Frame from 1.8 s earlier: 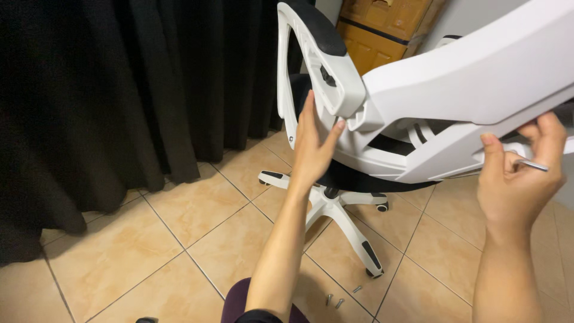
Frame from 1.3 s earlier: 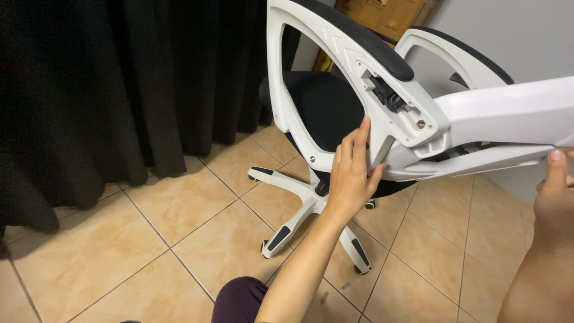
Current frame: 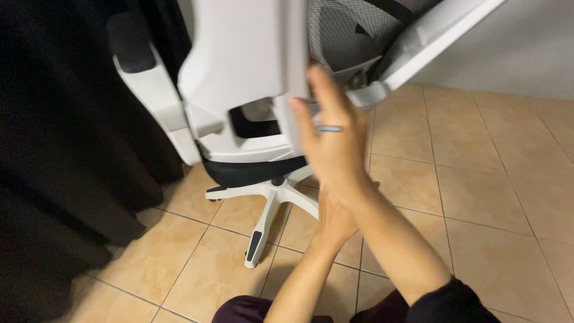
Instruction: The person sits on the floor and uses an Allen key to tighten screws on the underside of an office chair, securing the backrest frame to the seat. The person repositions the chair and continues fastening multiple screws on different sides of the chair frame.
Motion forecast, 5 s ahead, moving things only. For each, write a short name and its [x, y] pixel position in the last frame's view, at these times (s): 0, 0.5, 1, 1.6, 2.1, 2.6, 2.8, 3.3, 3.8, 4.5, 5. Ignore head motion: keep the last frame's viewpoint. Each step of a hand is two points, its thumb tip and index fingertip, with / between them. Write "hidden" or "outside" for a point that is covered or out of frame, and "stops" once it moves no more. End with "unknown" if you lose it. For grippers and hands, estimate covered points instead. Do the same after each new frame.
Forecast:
white office chair with black seat: [256, 169] [314, 164] [321, 158] [330, 131] [320, 133] [320, 134] [324, 133] [323, 136] [322, 139] [318, 140] [317, 140]
white mesh chair backrest: [309, 54] [272, 62] [206, 73] [164, 76] [160, 80] [167, 79] [172, 83] [174, 84] [163, 90] [167, 95] [167, 93]
silver Allen key: [329, 129] [474, 166] [387, 149] [333, 189] [318, 178] [317, 178] [317, 188] [323, 178] [326, 172] [304, 186] [303, 187]
left hand: [376, 185]/[352, 149] [352, 143]/[297, 120] [251, 143]/[188, 129] [250, 130]/[184, 120] [233, 142]/[187, 116] [235, 143]/[193, 109] [230, 148]/[188, 108] [229, 154]/[190, 110] [231, 153]/[190, 111] stops
right hand: [290, 95]/[306, 66] [412, 146]/[411, 136] [381, 159]/[379, 142] [327, 191]/[325, 186] [313, 182]/[312, 177] [313, 183]/[314, 178] [311, 186]/[308, 181] [319, 181]/[316, 174] [318, 181]/[324, 174] [294, 192]/[299, 183] [287, 196]/[302, 192]

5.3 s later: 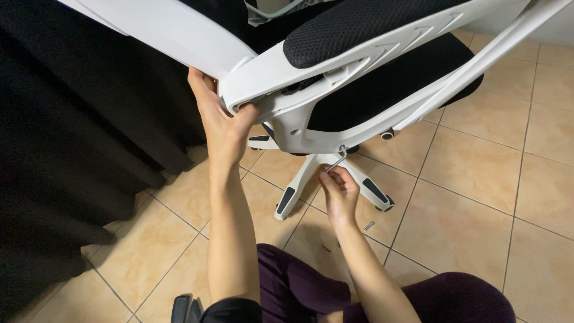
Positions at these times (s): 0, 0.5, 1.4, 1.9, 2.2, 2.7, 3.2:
white office chair with black seat: [354, 103] [358, 107] [357, 103] [359, 105] [358, 104] [342, 111] [339, 100]
white mesh chair backrest: [166, 31] [147, 15] [151, 14] [152, 13] [151, 15] [170, 27] [193, 31]
silver Allen key: [335, 163] [348, 146] [344, 163] [352, 142] [328, 174] [342, 243] [335, 245]
left hand: [249, 106]/[206, 54] [248, 110]/[204, 53] [249, 108]/[205, 50] [248, 109]/[203, 53] [246, 109]/[203, 52] [283, 115]/[219, 56] [272, 51]/[226, 47]
right hand: [324, 176]/[327, 170] [352, 143]/[356, 134] [339, 173]/[338, 169] [349, 137]/[350, 127] [318, 180]/[318, 175] [344, 220]/[349, 213] [301, 140]/[340, 99]

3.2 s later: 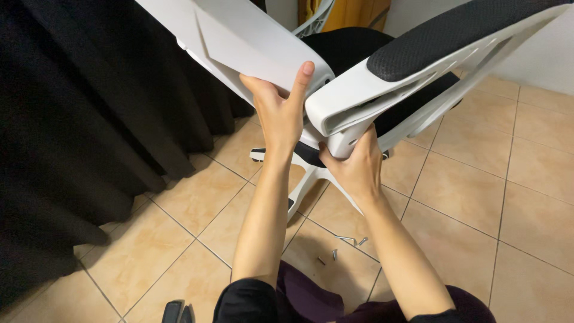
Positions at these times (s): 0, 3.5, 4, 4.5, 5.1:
white office chair with black seat: [359, 112] [303, 148] [334, 91] stops
white mesh chair backrest: [242, 45] hidden [476, 76] outside outside
left hand: [309, 67]/[264, 61] [293, 75]/[287, 50] [295, 154]/[299, 133] [432, 244]/[435, 221] outside

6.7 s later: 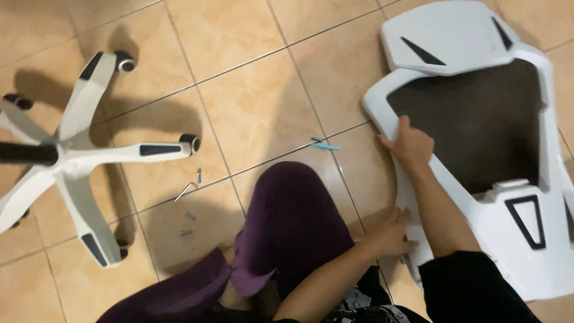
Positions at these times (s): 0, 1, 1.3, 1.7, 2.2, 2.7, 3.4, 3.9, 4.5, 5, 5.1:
white office chair with black seat: [58, 153] [58, 153] [58, 153] outside outside outside outside outside outside outside outside
white mesh chair backrest: [480, 144] outside outside stops
silver Allen key: [185, 191] [180, 213] [167, 209] [166, 198] [175, 169] [65, 142] [37, 162] [24, 165] [31, 137] outside outside
left hand: [416, 246]/[407, 210] [155, 224]/[158, 219] outside outside outside outside outside outside outside outside outside
right hand: [378, 139]/[403, 130] [185, 207]/[183, 203] [171, 214]/[164, 213] [163, 207]/[157, 203] [165, 173]/[165, 165] [80, 166]/[86, 164] [56, 181]/[61, 179] [39, 185]/[47, 179] [32, 146]/[22, 136] outside outside

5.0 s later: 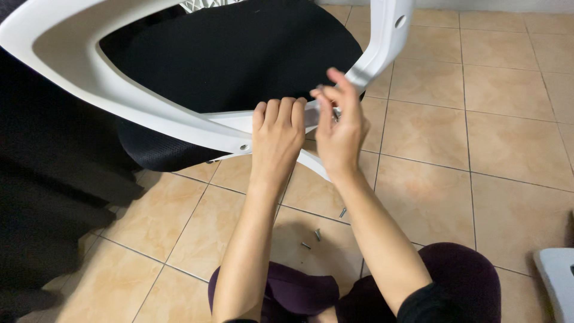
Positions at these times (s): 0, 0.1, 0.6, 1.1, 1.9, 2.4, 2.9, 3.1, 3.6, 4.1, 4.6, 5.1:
silver Allen key: [328, 103] [306, 130] [313, 133] [330, 134] [311, 131] [313, 134] [320, 139] [323, 140] [320, 118] [298, 130] [305, 134] [316, 157]
left hand: [295, 120]/[298, 101] [291, 121]/[295, 101] [279, 136]/[289, 101] [293, 132]/[299, 109] [269, 142]/[288, 105] [281, 127]/[296, 107] [293, 127]/[300, 111] [301, 134]/[300, 112] [308, 150]/[289, 97] [292, 136]/[298, 103] [289, 131]/[299, 101] [287, 130]/[297, 103]
right hand: [325, 98]/[332, 79] [306, 107]/[304, 98] [285, 143]/[287, 138] [339, 149]/[339, 141] [286, 137]/[287, 130] [281, 148]/[285, 140] [324, 158]/[330, 148] [338, 151]/[344, 141] [321, 109]/[326, 102] [309, 127]/[309, 118] [311, 124]/[319, 119] [316, 129]/[315, 127]

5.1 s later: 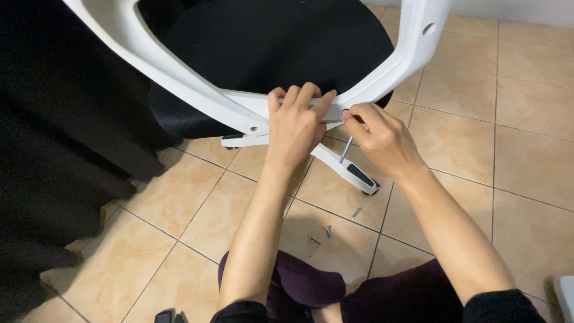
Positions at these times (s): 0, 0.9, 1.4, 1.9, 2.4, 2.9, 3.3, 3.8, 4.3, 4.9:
white office chair with black seat: [274, 58] [276, 54] [276, 52] [286, 52] [290, 58] stops
silver Allen key: [346, 148] [372, 142] [354, 152] [376, 142] [357, 166] [339, 152] [336, 151] [317, 137] stops
left hand: [318, 118]/[333, 90] [323, 119]/[338, 88] [326, 118]/[339, 87] [297, 120]/[264, 112] [262, 83]/[263, 82] [251, 74]/[265, 93] [259, 70]/[269, 91] [265, 66]/[271, 89] stops
right hand: [350, 120]/[349, 118] [348, 112]/[359, 118] [349, 115]/[358, 118] [363, 108]/[378, 119] [351, 158]/[358, 171] [346, 164]/[345, 154] [349, 158]/[335, 148] [318, 145]/[316, 141] stops

